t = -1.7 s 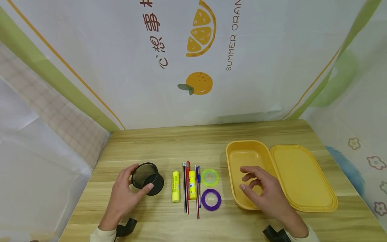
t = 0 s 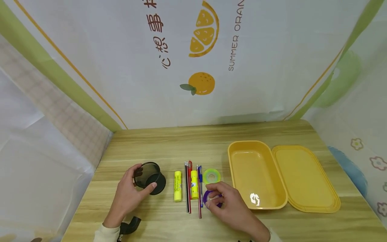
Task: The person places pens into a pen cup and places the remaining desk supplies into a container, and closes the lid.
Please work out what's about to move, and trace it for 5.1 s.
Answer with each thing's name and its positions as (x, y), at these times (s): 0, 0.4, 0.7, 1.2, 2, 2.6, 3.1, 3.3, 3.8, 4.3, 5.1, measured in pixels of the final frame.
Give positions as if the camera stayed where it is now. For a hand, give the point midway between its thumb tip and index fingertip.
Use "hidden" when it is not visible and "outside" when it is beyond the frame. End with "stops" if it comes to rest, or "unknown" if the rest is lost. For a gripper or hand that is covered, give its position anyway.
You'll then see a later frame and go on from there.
purple tape roll: (212, 199) (212, 199) (212, 199) (212, 199) (217, 196) (226, 191) stops
right hand: (202, 197) (201, 199) (200, 201) (200, 206) (200, 211) (197, 209) (194, 207) (195, 208) (197, 208) (197, 203) (203, 200)

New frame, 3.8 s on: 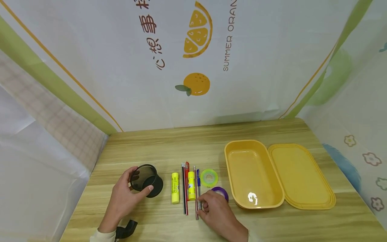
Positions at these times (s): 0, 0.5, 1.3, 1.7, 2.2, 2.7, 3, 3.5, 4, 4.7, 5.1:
blue pen: (199, 188) (198, 187) (200, 187) (200, 186) (201, 186) (198, 185) (202, 181) (203, 182) (201, 179) (189, 168) (180, 158)
right hand: (195, 209) (195, 205) (201, 201) (200, 201) (203, 206) (201, 197) (200, 197) (199, 194) (196, 187) (184, 169) (175, 159)

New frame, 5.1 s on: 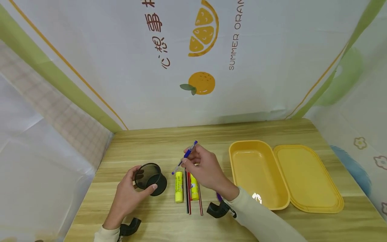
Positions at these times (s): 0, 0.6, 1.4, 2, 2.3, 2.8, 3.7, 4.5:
blue pen: (184, 158) (165, 157) (158, 168) (155, 173) (151, 174) stops
right hand: (180, 158) (161, 159) (155, 166) (155, 167) (156, 167) (162, 162) (185, 173) (193, 187)

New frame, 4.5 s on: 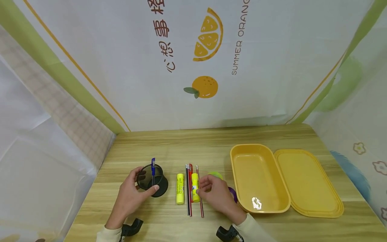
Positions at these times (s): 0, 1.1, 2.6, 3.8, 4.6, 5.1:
red striped pencil with eraser: (200, 192) (200, 192) (200, 192) (203, 187) (204, 182) (206, 171)
right hand: (195, 188) (196, 198) (196, 197) (199, 193) (200, 186) (201, 180)

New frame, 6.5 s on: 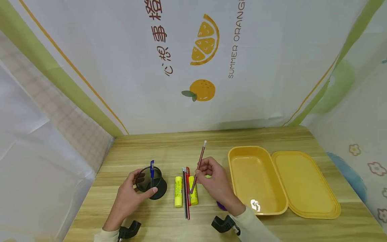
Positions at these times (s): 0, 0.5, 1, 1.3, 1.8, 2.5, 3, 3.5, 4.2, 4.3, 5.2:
red striped pencil with eraser: (198, 167) (183, 157) (170, 156) (166, 158) (164, 163) (163, 168) (162, 174) (161, 173) (155, 172) stops
right hand: (193, 171) (178, 161) (165, 157) (162, 158) (160, 163) (158, 169) (159, 170) (163, 167) (172, 165) (174, 166) (182, 187)

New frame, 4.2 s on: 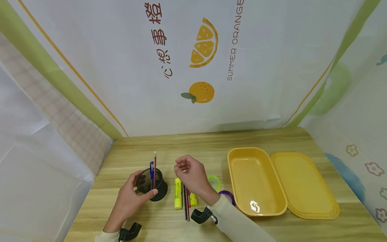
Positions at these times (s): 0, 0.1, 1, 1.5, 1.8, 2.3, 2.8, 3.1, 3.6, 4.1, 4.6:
yellow glue stick: (193, 198) (193, 198) (193, 198) (193, 198) (193, 198) (195, 186) (196, 185) (196, 185) (196, 183) (198, 181) (198, 180)
right hand: (171, 167) (173, 168) (182, 188) (183, 201) (184, 206) (186, 206) (185, 206) (184, 205) (183, 203) stops

